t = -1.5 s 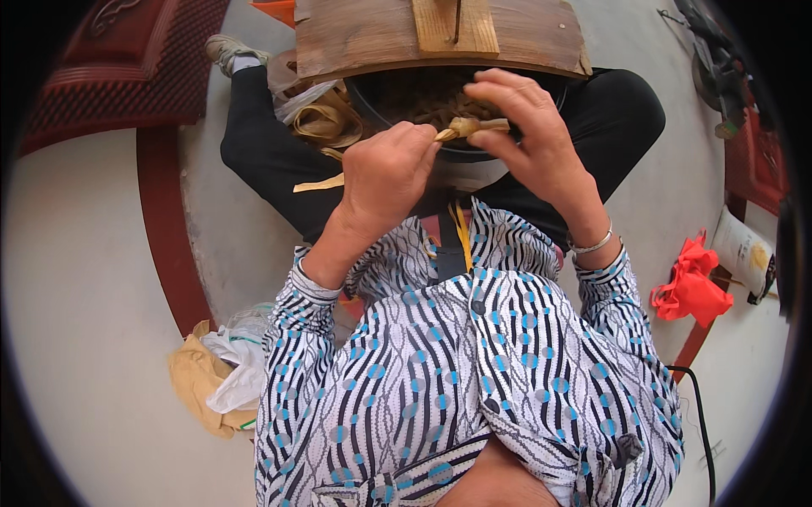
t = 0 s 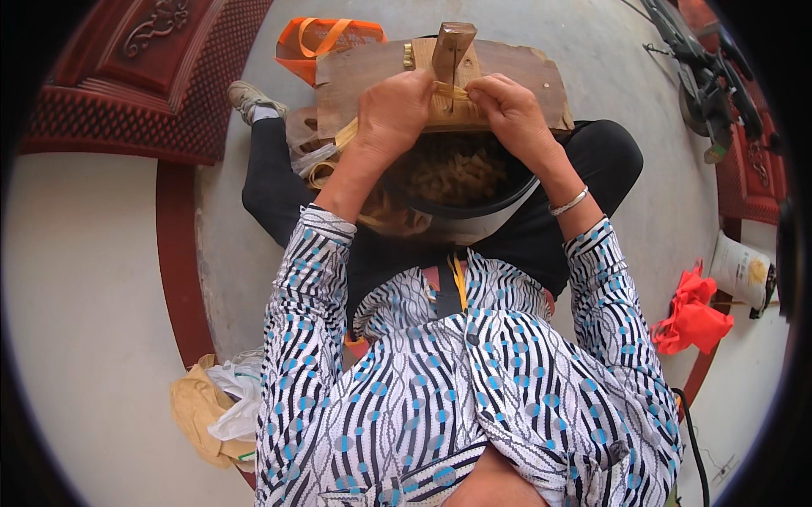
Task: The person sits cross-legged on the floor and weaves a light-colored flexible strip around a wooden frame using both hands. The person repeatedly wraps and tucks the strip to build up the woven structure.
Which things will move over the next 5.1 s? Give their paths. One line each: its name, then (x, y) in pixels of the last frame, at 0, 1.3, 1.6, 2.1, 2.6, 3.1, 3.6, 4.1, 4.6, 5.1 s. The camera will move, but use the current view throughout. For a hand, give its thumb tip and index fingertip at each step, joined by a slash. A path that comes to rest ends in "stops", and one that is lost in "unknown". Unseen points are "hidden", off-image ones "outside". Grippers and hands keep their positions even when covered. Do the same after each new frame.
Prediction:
short tan strip: (441, 93) (377, 176) (380, 176) (417, 191) (448, 192) (451, 183) (453, 191) (467, 208) (459, 181) (463, 179)
small knotted tan strip piece: (467, 96) (541, 393) (454, 176) hidden hidden hidden hidden hidden hidden hidden
left hand: (433, 83)/(425, 86) (383, 166)/(409, 160) (367, 145)/(403, 145) (412, 154)/(426, 146) (443, 194)/(437, 187) (457, 189)/(450, 187) (452, 195)/(449, 184) (454, 208)/(459, 195) (449, 188)/(451, 166) (450, 174)/(454, 161)
right hand: (473, 93)/(472, 90) (516, 354)/(500, 349) (484, 190)/(475, 161) (443, 211)/(434, 191) (450, 198)/(448, 186) (468, 165)/(464, 155) (465, 183)/(458, 183) (464, 192)/(457, 197) (466, 188)/(460, 179) (482, 180)/(457, 175)

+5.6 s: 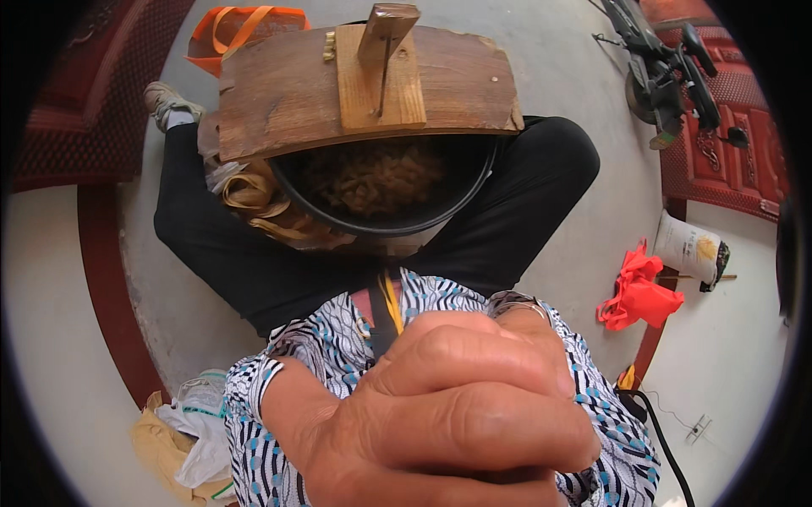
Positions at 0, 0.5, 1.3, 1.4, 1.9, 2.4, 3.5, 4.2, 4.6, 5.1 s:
short tan strip: hidden hidden hidden outside (377, 205) hidden (385, 240) (383, 181) (389, 132) (344, 119)
left hand: outside (544, 481)/(569, 470) (477, 436)/(513, 408) (420, 378)/(412, 275) (357, 219)/(348, 221) (383, 247)/(392, 258) (360, 250)/(367, 276) (361, 183)/(371, 167) (364, 131)/(377, 120) (321, 103)/(356, 101)
right hand: (479, 494)/outside (421, 500)/(382, 506) (457, 423)/(431, 430) (456, 372)/(433, 378) (413, 210)/(411, 162) (392, 258)/(382, 238) (417, 233)/(405, 218) (414, 188)/(401, 153) (408, 130)/(398, 129) (412, 137)/(399, 133)

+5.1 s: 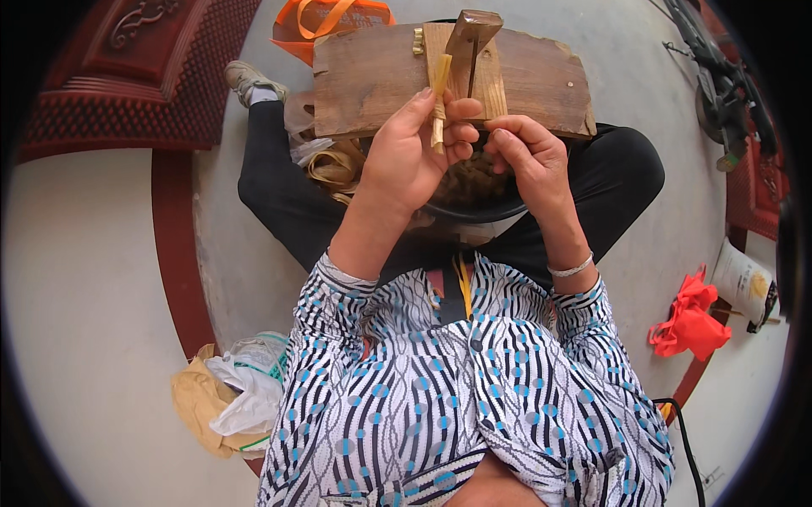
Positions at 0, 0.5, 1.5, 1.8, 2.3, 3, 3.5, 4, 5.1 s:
short tan strip: (439, 108) (440, 144) (473, 148) (474, 153) hidden hidden hidden (401, 216) (473, 199)
left hand: (420, 91)/(451, 94) (423, 142)/(432, 134) (466, 145)/(473, 141) (459, 145)/(475, 143) (372, 182)/(371, 175) (396, 211)/(386, 193) (381, 202)/(379, 197) (391, 241)/(386, 232) (460, 207)/(455, 203)
right hand: (497, 130)/(486, 127) (501, 164)/(491, 160) (502, 182)/(497, 175) (497, 182)/(491, 174) (492, 190)/(491, 181) (525, 208)/(525, 197) (497, 165)/(497, 160) (476, 166)/(475, 164) (480, 167)/(467, 166)

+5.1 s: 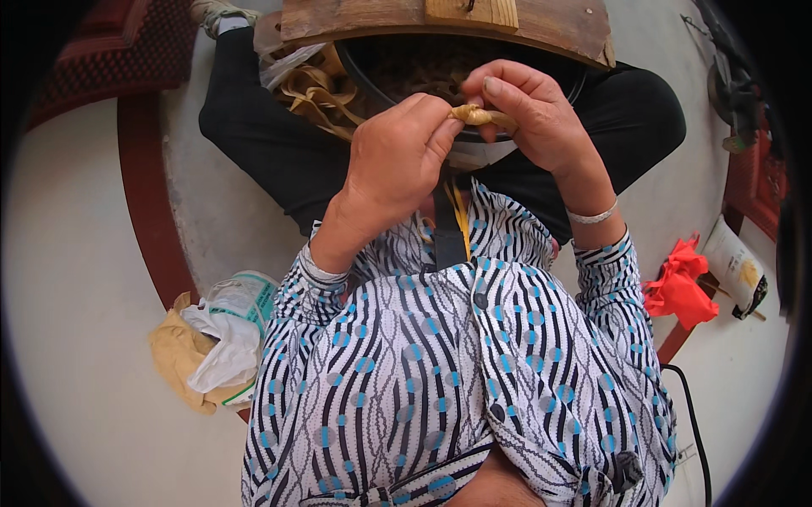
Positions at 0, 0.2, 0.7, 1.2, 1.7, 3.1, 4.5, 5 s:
left hand: (456, 123)/(450, 120) (459, 122)/(450, 126) (473, 119)/(469, 159) (464, 118)/(466, 156) (490, 147)/(481, 146) (367, 118)/(364, 111) (259, 135)/(253, 113) (410, 132)/(407, 126)
right hand: (485, 78)/(466, 77) (526, 104)/(526, 82) (494, 125)/(483, 100) (479, 114)/(463, 91) (479, 121)/(469, 94) (501, 107)/(496, 96) (472, 199)/(473, 188) (448, 195)/(448, 185)

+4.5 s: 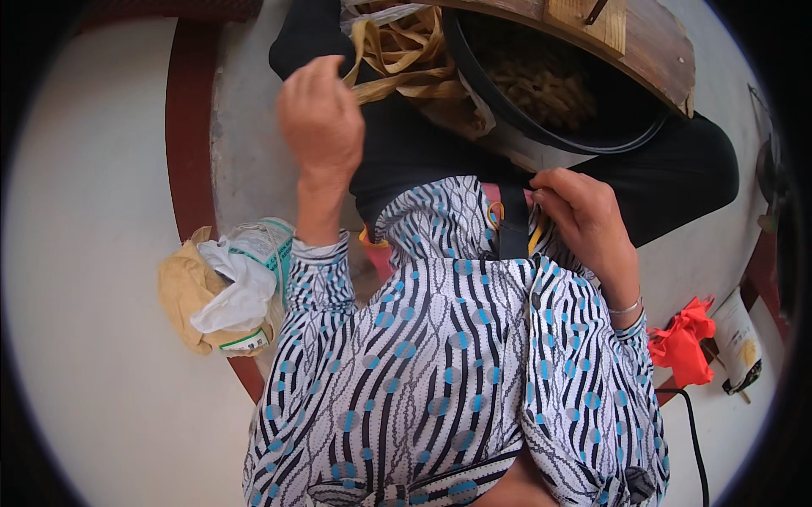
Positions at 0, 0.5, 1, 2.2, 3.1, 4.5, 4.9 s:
long tan strip: hidden hidden hidden (408, 82) (616, 168) (616, 138) (628, 165)
left hand: (338, 80)/(338, 57) (472, 119)/(471, 113) (436, 101)/(446, 91) (373, 41)/(369, 27) (416, 53)/(414, 47) (409, 33)/(407, 34) (421, 40)/(412, 38)
right hand: (540, 197)/(543, 187) (514, 188)/(516, 178) (499, 178)/(499, 169) (428, 133)/(419, 141) unknown

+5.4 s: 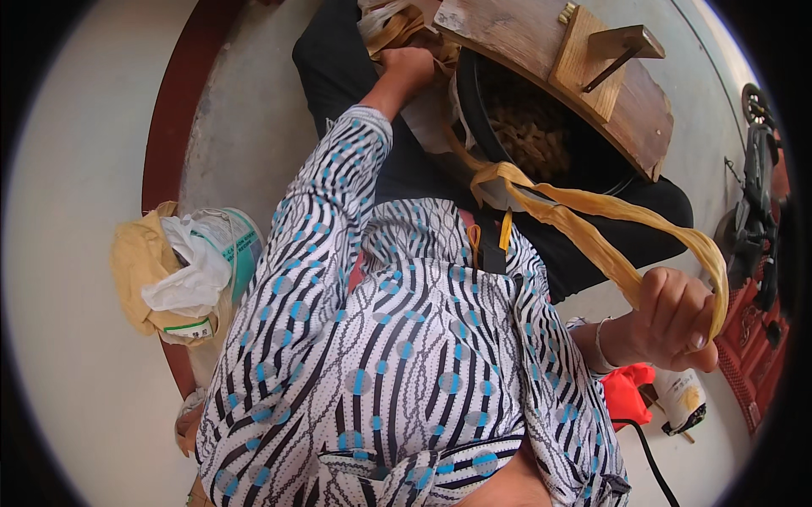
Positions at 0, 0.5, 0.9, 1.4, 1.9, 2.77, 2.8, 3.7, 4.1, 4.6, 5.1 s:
long tan strip: (590, 205) (595, 202) (598, 202) (587, 200) (579, 195) (545, 150) (545, 152) (463, 166) (400, 183) (418, 170) (435, 153)
plastic bag of tan strips: (406, 35) (406, 35) (406, 35) (406, 35) (414, 61) (423, 34) (422, 33) (417, 48) stops
left hand: (424, 68)/(421, 62) (436, 162)/(427, 153) (400, 134)/(398, 132) (404, 109)/(406, 105) (400, 126)/(397, 127) (423, 47)/(423, 46) (427, 44)/(428, 41) (500, 220)/(522, 236) (334, 125)/(337, 117) (386, 128)/(376, 113) (561, 179)/(553, 204)
right hand: (703, 365)/(690, 342) (698, 363)/(684, 342) (700, 336)/(678, 327) (702, 342)/(677, 324) (701, 323)/(673, 305) (695, 284)/(655, 272) (693, 284)/(653, 271) (474, 227)/(464, 193) (554, 255)/(559, 247) (555, 230)/(559, 220) (582, 166)/(597, 138)

